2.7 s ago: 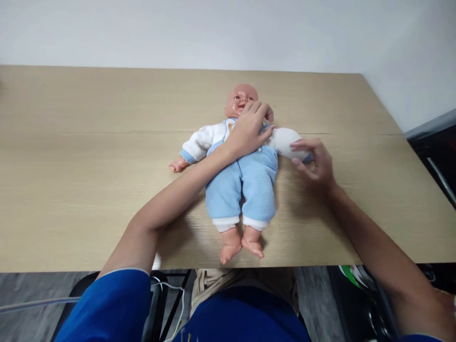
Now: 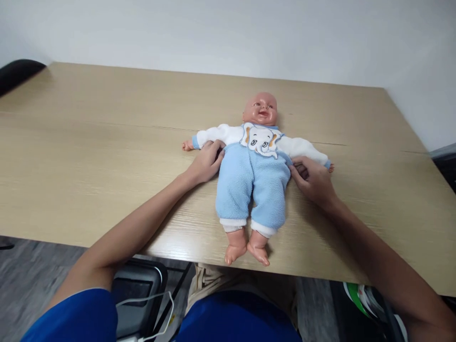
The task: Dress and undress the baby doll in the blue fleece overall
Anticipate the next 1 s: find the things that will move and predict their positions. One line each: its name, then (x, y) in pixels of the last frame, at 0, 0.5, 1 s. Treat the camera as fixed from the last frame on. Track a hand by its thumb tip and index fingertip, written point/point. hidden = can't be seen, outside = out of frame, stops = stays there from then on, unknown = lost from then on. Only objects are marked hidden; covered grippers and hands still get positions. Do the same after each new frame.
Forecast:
left hand: (229, 150)/(223, 154) (283, 144)/(277, 137) (287, 157)/(296, 141)
right hand: (286, 166)/(288, 169) (304, 169)/(308, 150) (302, 164)/(315, 147)

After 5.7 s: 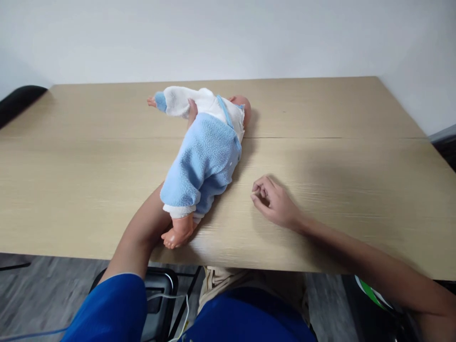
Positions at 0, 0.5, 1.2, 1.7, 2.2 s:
baby doll: hidden hidden (242, 156) (258, 166) (254, 166)
blue fleece overall: hidden hidden (238, 172) (255, 183) (251, 177)
right hand: (254, 196)/(255, 193) (269, 190)/(284, 198) (268, 186)/(272, 180) (322, 141)/(297, 154) (288, 161)/(296, 167)

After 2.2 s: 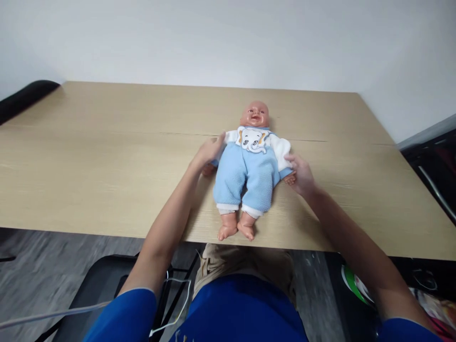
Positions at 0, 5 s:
baby doll: (249, 161) (229, 303)
blue fleece overall: (247, 171) (271, 284)
left hand: (226, 129)/(225, 145) (210, 267)/(213, 262)
right hand: (279, 156)/(285, 163) outside/(214, 323)

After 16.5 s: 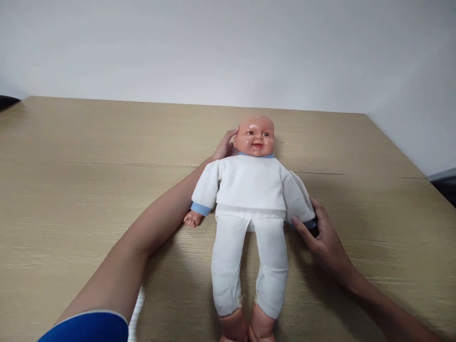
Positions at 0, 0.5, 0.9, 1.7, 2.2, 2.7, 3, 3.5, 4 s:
left hand: (240, 120)/(263, 135) (239, 118)/(260, 132) (245, 130)/(254, 136) (245, 142)/(245, 129) (245, 141)/(245, 130) (246, 140)/(247, 131) (247, 139)/(248, 132) (248, 144)/(239, 123) outside
right hand: (291, 216)/(299, 197) (291, 217)/(301, 194) (289, 218)/(300, 195) (289, 219)/(299, 195) (289, 220)/(300, 195) (288, 219)/(299, 195) (288, 219)/(300, 194) (289, 216)/(299, 192) (328, 270)/(329, 236)

